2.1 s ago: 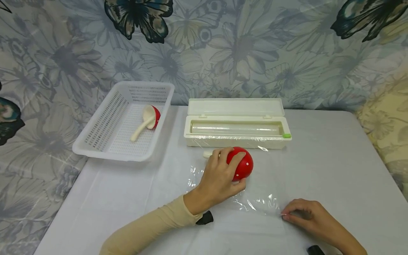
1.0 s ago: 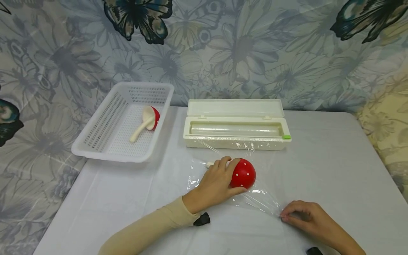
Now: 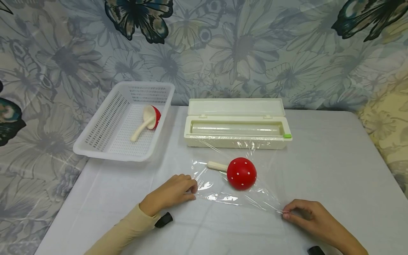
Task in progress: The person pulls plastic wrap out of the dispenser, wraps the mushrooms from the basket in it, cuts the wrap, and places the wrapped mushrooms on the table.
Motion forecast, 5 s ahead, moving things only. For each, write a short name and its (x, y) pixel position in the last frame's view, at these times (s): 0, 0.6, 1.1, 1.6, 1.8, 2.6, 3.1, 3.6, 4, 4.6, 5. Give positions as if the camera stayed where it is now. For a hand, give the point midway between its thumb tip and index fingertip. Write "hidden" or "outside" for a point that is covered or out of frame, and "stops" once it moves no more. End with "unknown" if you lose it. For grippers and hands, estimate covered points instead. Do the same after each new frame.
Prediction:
large red-capped toy mushroom: (238, 172) (238, 172) (238, 163) (239, 158) (239, 157) (240, 156) (239, 155) (239, 159) (238, 159) (240, 160) (242, 158)
clear plastic wrap sheet: (241, 181) (241, 178) (243, 169) (243, 160) (244, 159) (243, 157) (242, 153) (235, 156) stops
left hand: (200, 197) (200, 184) (202, 166) (203, 155) (205, 158) (205, 158) (206, 148) (209, 151) (221, 159) (221, 162) (222, 163)
right hand: (291, 218) (293, 211) (298, 186) (293, 161) (294, 158) (300, 155) (291, 143) (273, 144) (260, 157) (255, 166) (262, 160)

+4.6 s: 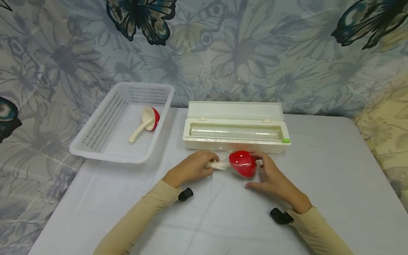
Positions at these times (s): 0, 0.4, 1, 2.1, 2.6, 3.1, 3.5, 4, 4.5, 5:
large red-capped toy mushroom: (238, 164) (241, 161) (244, 148) (245, 126) (249, 123) (252, 117) (255, 114) (257, 109) (258, 108) (254, 130)
clear plastic wrap sheet: (236, 160) (236, 158) (240, 149) (241, 128) (243, 125) (246, 120) (248, 117) (249, 114) (249, 113) (248, 131)
left hand: (220, 165) (221, 166) (225, 159) (224, 128) (225, 124) (225, 119) (226, 117) (226, 113) (226, 112) (225, 132)
right hand: (254, 170) (261, 163) (263, 148) (270, 122) (274, 118) (279, 111) (283, 105) (286, 100) (287, 98) (279, 121)

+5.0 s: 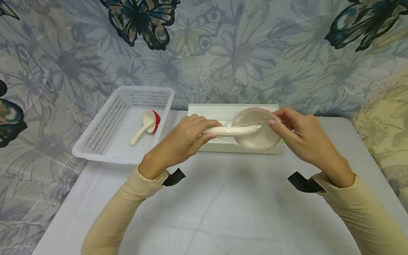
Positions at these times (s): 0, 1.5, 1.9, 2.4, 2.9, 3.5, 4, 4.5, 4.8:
large red-capped toy mushroom: (251, 130) (235, 168) (234, 169) (233, 166) (237, 166) stops
clear plastic wrap sheet: (245, 131) (234, 162) (233, 165) (232, 165) (255, 167) stops
left hand: (223, 133) (221, 171) (221, 172) (218, 167) (209, 149) (209, 139) (249, 134) (274, 140) (286, 139)
right hand: (275, 121) (254, 164) (250, 164) (252, 159) (267, 152) (291, 139) (285, 140) stops

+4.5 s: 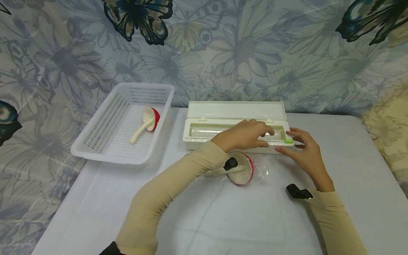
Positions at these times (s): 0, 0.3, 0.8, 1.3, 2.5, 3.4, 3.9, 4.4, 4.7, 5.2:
clear plastic wrap sheet: (254, 170) (254, 170) (254, 170) (254, 170) (254, 170) (235, 165) (236, 166) (236, 168) stops
green sliding cutter: (289, 141) (289, 141) (289, 141) (289, 141) (189, 137) hidden hidden (187, 137) stops
left hand: (278, 141) (290, 140) (296, 141) (295, 141) (193, 139) (204, 144) (208, 146) (210, 147) (208, 145) (208, 159)
right hand: (288, 140) (289, 141) (289, 142) (289, 142) (289, 141) (291, 151) (290, 156) (292, 158) (291, 151) (289, 168)

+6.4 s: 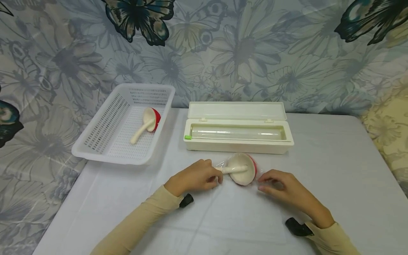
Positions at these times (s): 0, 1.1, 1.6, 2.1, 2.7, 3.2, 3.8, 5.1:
large red-capped toy mushroom: (238, 169) (241, 170) (243, 168) (243, 172) (242, 175) (242, 177) (252, 174) (317, 159)
clear plastic wrap sheet: (239, 171) (241, 170) (243, 168) (243, 172) (242, 175) (242, 177) (252, 174) (317, 159)
left hand: (225, 183) (231, 169) (223, 169) (221, 171) (226, 173) (220, 182) (224, 178) (207, 139)
right hand: (267, 185) (255, 169) (258, 169) (258, 173) (256, 171) (259, 174) (273, 170) (341, 154)

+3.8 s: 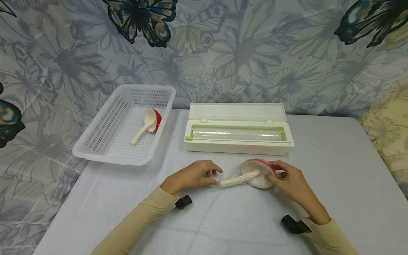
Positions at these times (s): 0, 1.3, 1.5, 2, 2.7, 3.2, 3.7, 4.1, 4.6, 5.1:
large red-capped toy mushroom: (252, 175) (317, 159) (321, 158) (326, 152) (328, 150) stops
clear plastic wrap sheet: (252, 175) (317, 159) (321, 158) (326, 152) (328, 150) stops
left hand: (225, 179) (208, 140) (208, 139) (208, 135) (208, 132) (209, 132) (207, 134) (209, 132) (207, 134) (205, 129)
right hand: (273, 171) (341, 155) (346, 153) (353, 145) (275, 140) (276, 137) (277, 135) (276, 134) (278, 134) (281, 132)

